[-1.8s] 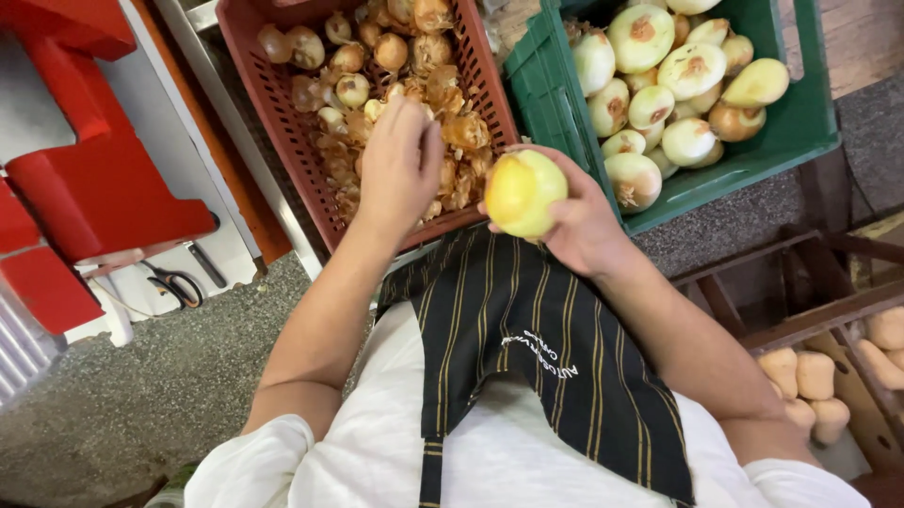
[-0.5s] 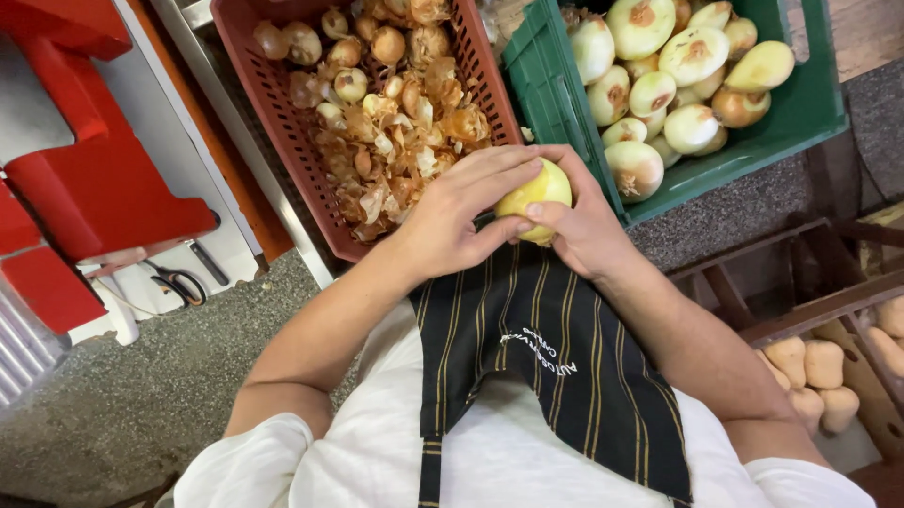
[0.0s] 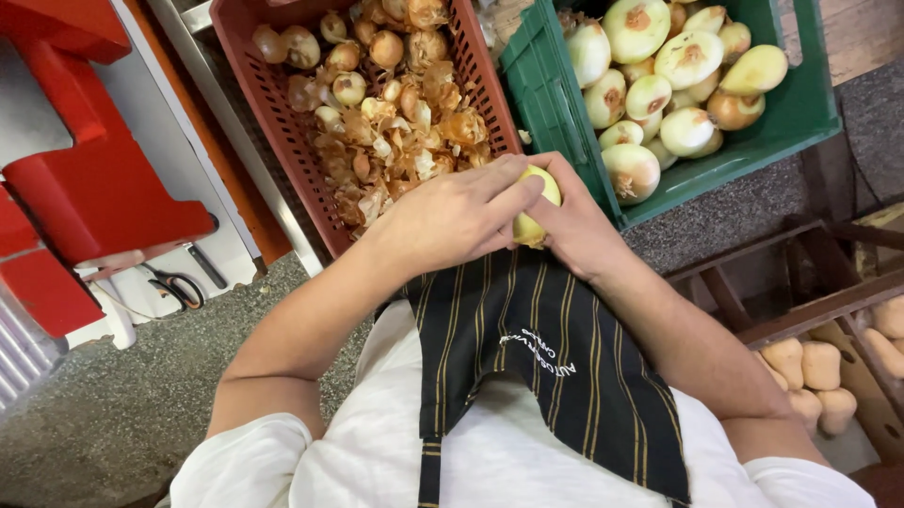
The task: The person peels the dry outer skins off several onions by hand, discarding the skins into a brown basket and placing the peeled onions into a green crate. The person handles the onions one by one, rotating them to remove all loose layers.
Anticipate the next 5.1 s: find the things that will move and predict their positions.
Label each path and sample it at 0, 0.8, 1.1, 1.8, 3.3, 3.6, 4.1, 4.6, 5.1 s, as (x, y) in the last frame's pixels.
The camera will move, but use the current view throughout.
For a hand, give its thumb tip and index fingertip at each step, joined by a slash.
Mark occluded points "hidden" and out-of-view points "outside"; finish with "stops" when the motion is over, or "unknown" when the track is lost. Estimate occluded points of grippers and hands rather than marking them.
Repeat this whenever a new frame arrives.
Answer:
large yellow onion: (533, 205) (528, 200) (527, 206) (534, 204) (526, 212) (518, 192) (519, 188) (519, 194) (515, 200)
left hand: (518, 209)/(545, 181) (502, 213)/(516, 168) (494, 201)/(514, 184) (540, 244)/(537, 168) (527, 208)/(537, 159) (485, 168)/(517, 133) (495, 198)/(514, 155) (498, 206)/(513, 171) (461, 181)/(492, 167)
right hand: (520, 189)/(515, 171) (515, 232)/(532, 154) (520, 229)/(534, 159) (538, 219)/(543, 159) (530, 194)/(531, 182) (495, 234)/(513, 153) (533, 192)/(524, 133) (528, 197)/(517, 138) (517, 225)/(518, 149)

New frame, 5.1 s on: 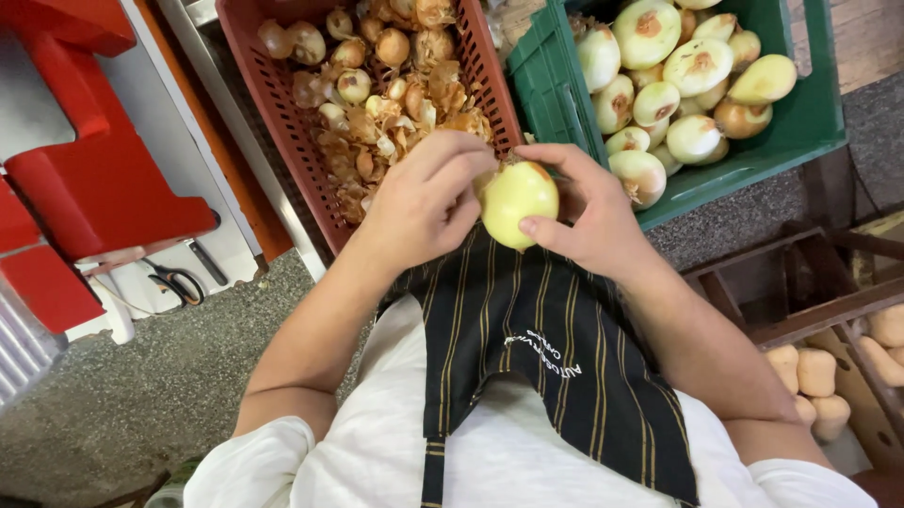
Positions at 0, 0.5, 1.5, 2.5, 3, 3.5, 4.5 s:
large yellow onion: (520, 203) (538, 204) (533, 204) (546, 231) (607, 253) (649, 283) (646, 263)
left hand: (466, 183)/(498, 170) (419, 128)/(433, 117) (488, 208)/(523, 180) (525, 260)/(534, 206) (576, 284)/(597, 228) (607, 286)/(629, 267) (605, 271)/(630, 255)
right hand: (520, 228)/(523, 152) (574, 215)/(534, 158) (555, 216)/(526, 146) (562, 221)/(526, 164) (606, 227)/(552, 174) (637, 252)/(582, 201) (640, 244)/(593, 185)

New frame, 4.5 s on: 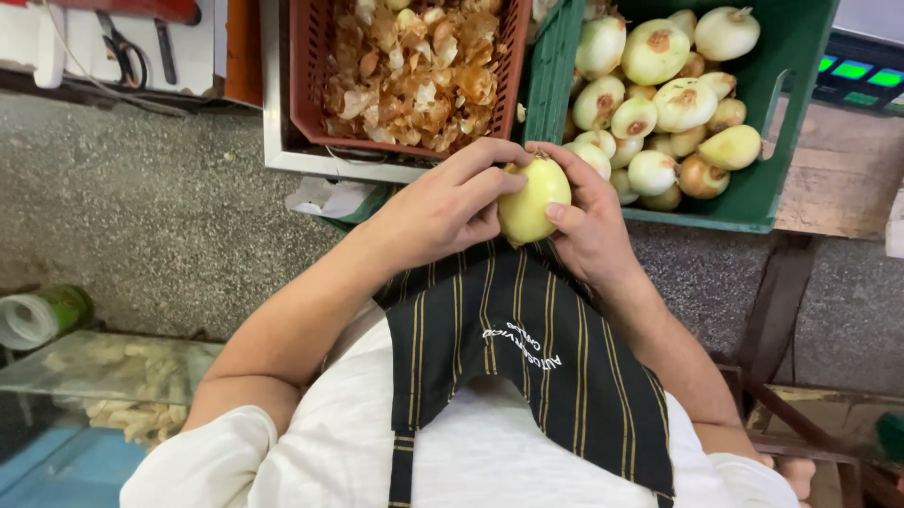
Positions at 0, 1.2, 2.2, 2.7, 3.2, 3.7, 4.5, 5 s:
large yellow onion: (533, 199) (495, 165) (572, 134) (754, 80) stops
small pale round onion: outside outside outside outside outside outside (468, 78) (473, 73)
left hand: (498, 197)/(523, 186) (453, 191)/(518, 101) (564, 79)/(605, 59) (449, 80)/(449, 80) (421, 38)/(414, 16) (415, 10)/outside (439, 68)/(442, 65) (459, 77)/(474, 25)
right hand: (548, 211)/(537, 144) (551, 139)/(510, 132) (583, 109)/(590, 98) (740, 84)/(805, 53) (611, 133)/(632, 123) (614, 127)/(626, 120) (425, 71)/(450, 7) (461, 98)/(481, 30)

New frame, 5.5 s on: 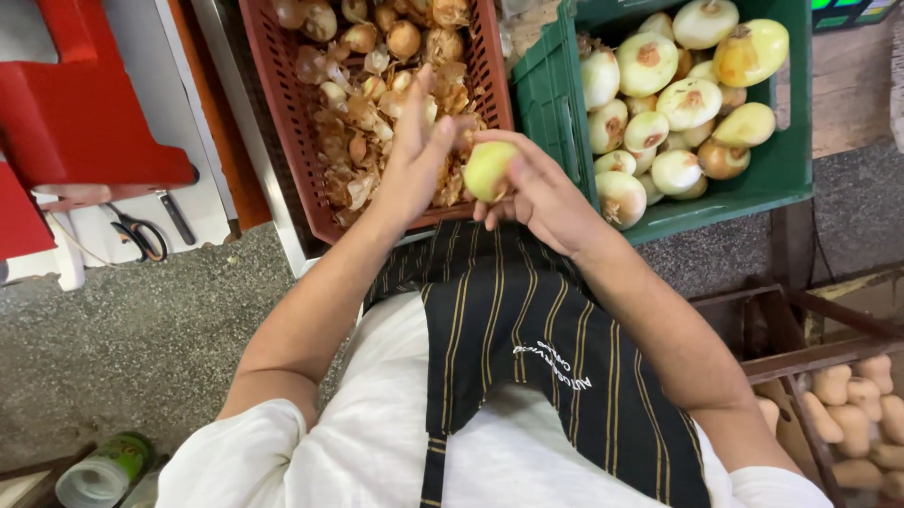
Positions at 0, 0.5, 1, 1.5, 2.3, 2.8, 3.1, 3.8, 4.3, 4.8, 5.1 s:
small pale round onion: (490, 171) (517, 177) (700, 161) (685, 149) stops
oblong golden-brown onion: (420, 94) (420, 94) (420, 94) (422, 100) (427, 112) (464, 129) (487, 148) (448, 162) (469, 170) (484, 185) (484, 166)
left hand: (456, 121)/(427, 65) (505, 181)/(530, 165) (449, 166)/(456, 160) (403, 139)/(402, 112) (453, 136)/(436, 90) (488, 156)/(460, 93) (505, 180)/(498, 108) (470, 180)/(452, 136) (459, 172)/(463, 155) (402, 90)/(450, 110) (470, 155)/(485, 125)
right hand: (506, 161)/(475, 142) (484, 200)/(491, 149) (690, 152)/(717, 130) (670, 160)/(679, 145) (629, 163)/(643, 135) (469, 146)/(467, 97) (474, 146)/(475, 107) (476, 113)/(461, 109) (476, 171)/(454, 153) (479, 153)/(462, 159) (484, 154)/(472, 139)

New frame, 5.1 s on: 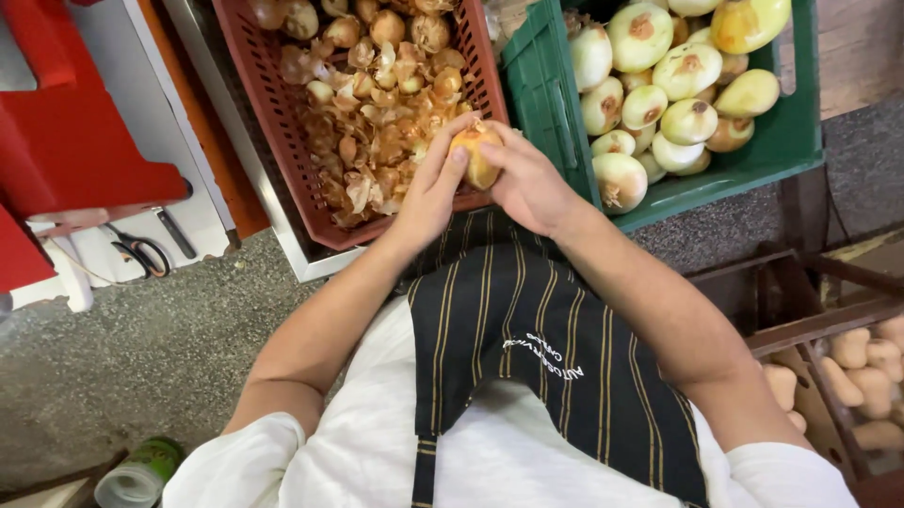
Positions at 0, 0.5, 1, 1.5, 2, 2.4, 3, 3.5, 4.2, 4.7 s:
left hand: (462, 145)/(476, 112) (445, 141)/(480, 129) (479, 169)/(471, 127) (453, 147)/(462, 136) (473, 171)/(470, 128) (470, 175)/(457, 139) (465, 168)/(476, 117) (471, 176)/(484, 143) (454, 172)/(479, 148) (445, 163)/(466, 155)
right hand: (476, 143)/(463, 127) (478, 139)/(457, 128) (490, 145)/(468, 128) (487, 151)/(470, 116) (496, 134)/(469, 110) (474, 174)/(466, 129) (471, 187)/(475, 121) (500, 150)/(482, 121) (498, 146)/(471, 133) (497, 150)/(472, 136)

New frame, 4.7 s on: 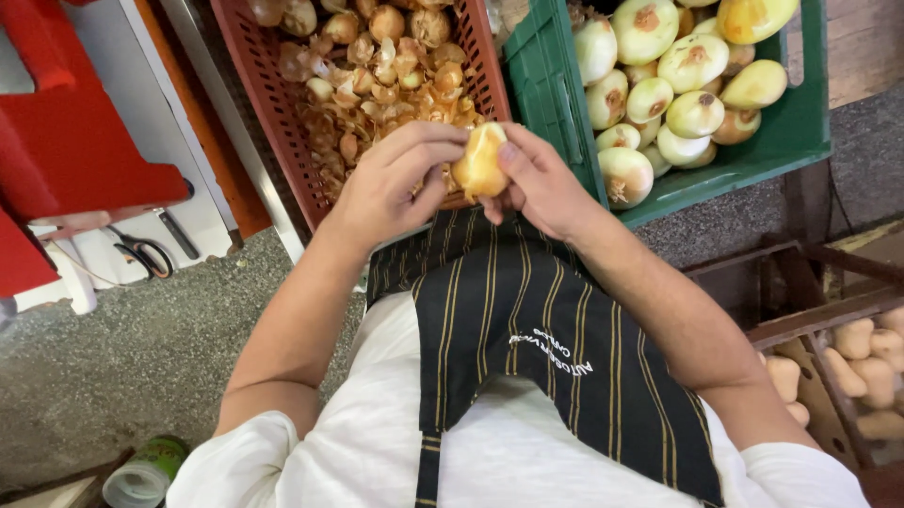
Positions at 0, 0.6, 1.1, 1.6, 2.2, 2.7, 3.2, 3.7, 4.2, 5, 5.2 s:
oblong golden-brown onion: (482, 161) (480, 165) (479, 165) (485, 162) (483, 156) (482, 159) (483, 156) (490, 157) (491, 161) (496, 148) (504, 145)
left hand: (449, 161)/(471, 153) (460, 164)/(463, 163) (464, 184)/(469, 160) (451, 168)/(461, 166) (449, 160)/(453, 160) (467, 179)/(454, 157) (455, 169)/(456, 165) (460, 157)/(443, 142) (443, 148)/(442, 152) (469, 170)/(465, 165) (465, 178)/(459, 180)
right hand: (501, 147)/(476, 133) (494, 157)/(473, 143) (491, 159)/(469, 138) (498, 157)/(480, 136) (494, 160)/(486, 129) (487, 161)/(476, 131) (491, 157)/(479, 135) (510, 146)/(491, 130) (507, 154)/(492, 133) (495, 174)/(505, 105) (519, 149)/(502, 106)

